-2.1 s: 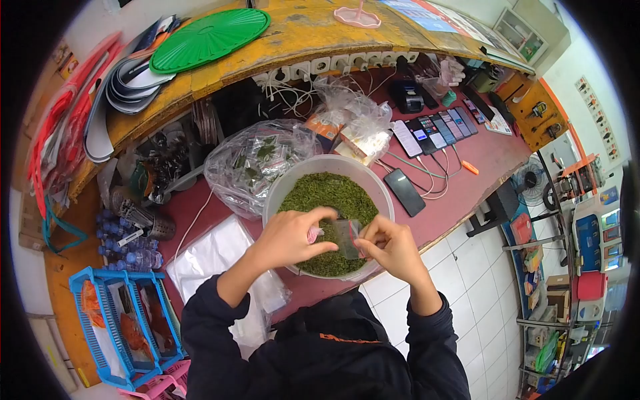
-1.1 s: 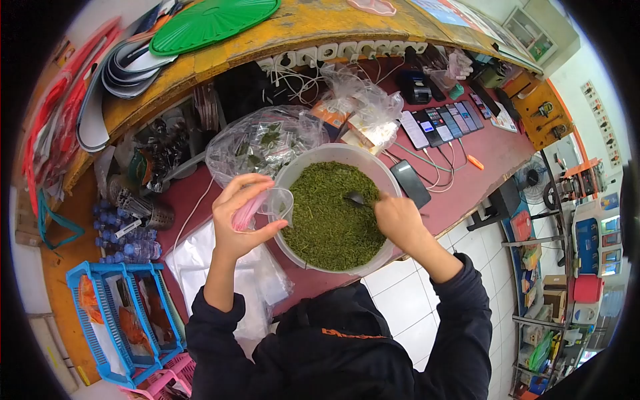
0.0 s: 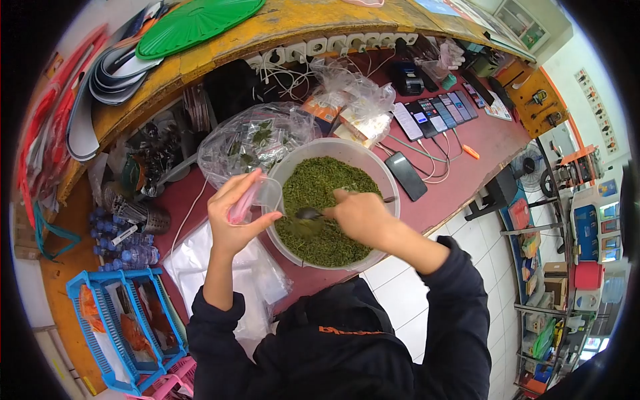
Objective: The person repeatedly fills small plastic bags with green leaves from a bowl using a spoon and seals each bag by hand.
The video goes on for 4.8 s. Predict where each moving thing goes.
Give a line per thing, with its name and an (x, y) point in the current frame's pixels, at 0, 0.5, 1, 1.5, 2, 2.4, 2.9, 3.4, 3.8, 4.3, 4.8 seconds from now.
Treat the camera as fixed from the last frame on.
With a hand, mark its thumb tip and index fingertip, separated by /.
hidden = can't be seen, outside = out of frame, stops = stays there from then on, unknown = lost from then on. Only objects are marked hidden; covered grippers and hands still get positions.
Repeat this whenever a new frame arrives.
black long-handled spoon: (345, 207) (389, 206) (379, 217) (383, 203) (374, 218) stops
bundle of empty pink-edged zip bags: (243, 203) (263, 203) (273, 202) (304, 198) (319, 205) (289, 197) (293, 205) (305, 221) (232, 146) (321, 213) (324, 212)
small clear zip bag: (267, 196) (288, 194) (296, 195) (320, 197) (326, 189) (326, 208) (330, 210) (333, 228) hidden hidden hidden
left hand: (279, 215)/(260, 169) (294, 212)/(278, 171) (300, 210)/(285, 177) (332, 208)/(317, 178) (330, 205)/(312, 174) (312, 202)/(316, 187) (321, 199)/(321, 193) (324, 210)/(325, 206) (249, 138)/(232, 121) (336, 194)/(347, 188) (331, 191)/(344, 189)
right hand: (342, 217)/(329, 214) (378, 216)/(381, 216) (371, 223)/(366, 216) (379, 203)/(370, 191) (336, 203)/(334, 195) (341, 203)/(340, 196) (347, 208)/(352, 209) (343, 216)/(346, 214) (356, 193)/(358, 187) (354, 195)/(355, 192) (353, 199)/(355, 194)

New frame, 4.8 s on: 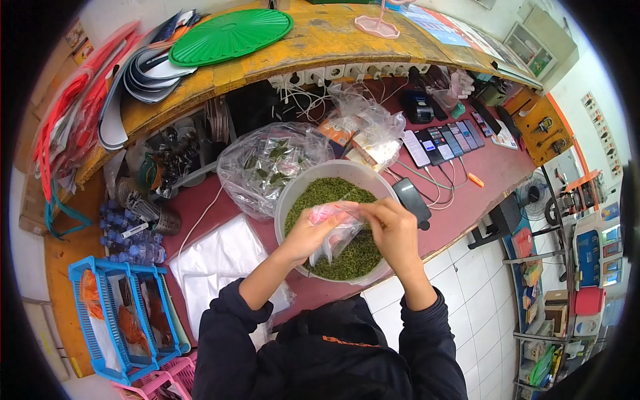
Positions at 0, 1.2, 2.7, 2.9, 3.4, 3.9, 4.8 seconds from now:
black long-handled spoon: (384, 225) (384, 225) (404, 217) (397, 210) (380, 232) stops
bundle of empty pink-edged zip bags: (334, 226) (326, 230) (309, 207) (326, 206) (323, 210) (307, 203) (275, 211)
small clear zip bag: hidden (359, 233) (326, 207) (342, 207) (335, 202) (349, 216) (424, 133)
left hand: (342, 207)/(353, 207) (342, 236)/(331, 225) (333, 221)/(323, 191) (349, 223)/(339, 192) (339, 217)/(326, 185) (332, 206)/(334, 205) (276, 192)/(284, 194)
right hand: (362, 216)/(364, 211) (371, 237)/(380, 238) (389, 217)/(390, 212) (389, 210)/(389, 204) (367, 215)/(369, 206) (363, 208)/(364, 201) (418, 157)/(423, 152)

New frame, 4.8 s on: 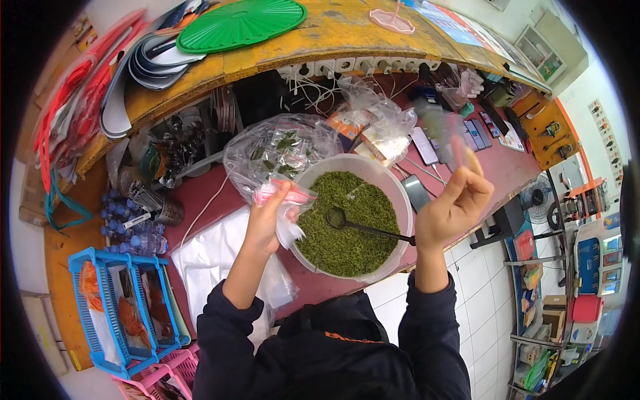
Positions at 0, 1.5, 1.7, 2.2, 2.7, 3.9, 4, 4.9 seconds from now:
black long-handled spoon: (372, 230) (372, 230) (372, 226) (371, 219) (390, 223) (376, 227) stops
bundle of empty pink-edged zip bags: (284, 205) (339, 220) (358, 230) (292, 201) (298, 193) (316, 202) (313, 203) (300, 215)
small clear zip bag: hidden (370, 228) (373, 224) (318, 194) (321, 187) (350, 209) (349, 219) (344, 223)
left hand: (286, 186)/(294, 188) (347, 234)/(345, 213) (372, 238)/(375, 203) (327, 212)/(318, 180) (333, 208)/(319, 170) (341, 208)/(338, 178) (343, 209)/(347, 198) (335, 214)/(336, 212)
right hand: (436, 156)/(442, 152) (388, 236)/(389, 233) (379, 238)/(377, 222) (361, 222)/(357, 219) (377, 225)/(378, 221) (368, 218)/(366, 211) (369, 215)/(368, 209) (355, 222)/(358, 222)

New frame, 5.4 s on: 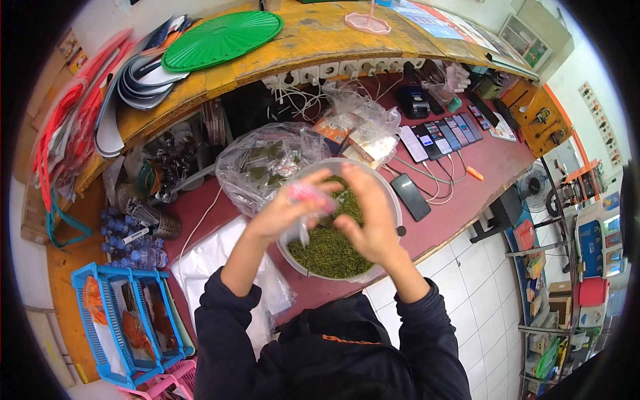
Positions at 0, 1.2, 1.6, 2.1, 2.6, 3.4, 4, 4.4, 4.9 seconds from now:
black long-handled spoon: (360, 226) (360, 226) (360, 226) (360, 226) (361, 225) (388, 217) (396, 208) (367, 222) (367, 222)
bundle of empty pink-edged zip bags: (305, 205) (313, 219) (323, 230) (318, 223) (292, 214) (289, 200) (315, 201) (312, 209) (310, 216)
small clear zip bag: hidden (359, 210) (344, 207) (352, 228) (315, 205) (309, 196) (333, 196) (338, 206) (346, 229)
left hand: (323, 201)/(328, 172) (329, 203)/(341, 202) (349, 227)/(346, 228) (329, 235)/(328, 215) (323, 215)/(315, 190) (315, 210)/(302, 181) (342, 213)/(326, 184) (327, 208)/(312, 173) (335, 217)/(336, 215)
right hand: (333, 215)/(346, 172) (377, 201)/(378, 197) (349, 232)/(358, 238) (370, 234)/(371, 227) (356, 220)/(357, 215) (376, 222)/(377, 215) (397, 210)/(399, 206) (353, 215)/(353, 207) (357, 221)/(359, 220)

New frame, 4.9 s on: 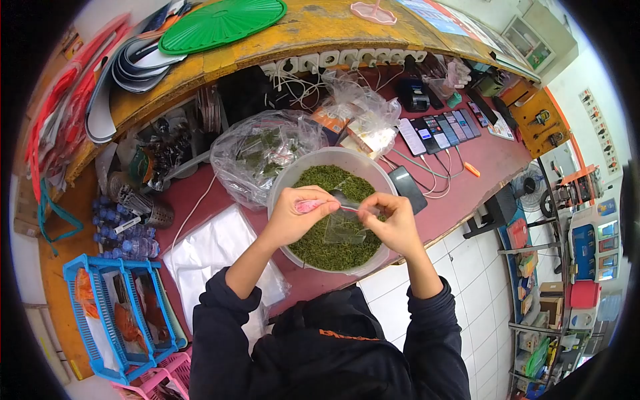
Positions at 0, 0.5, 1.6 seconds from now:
bundle of empty pink-edged zip bags: (308, 206) (261, 177) (326, 222)
small clear zip bag: (345, 220) (303, 177) hidden
left hand: (335, 208)/(336, 205) (284, 163)/(282, 156) (357, 219)/(345, 224)
right hand: (357, 212)/(359, 212) (365, 215)/(368, 210) (351, 222)/(358, 225)

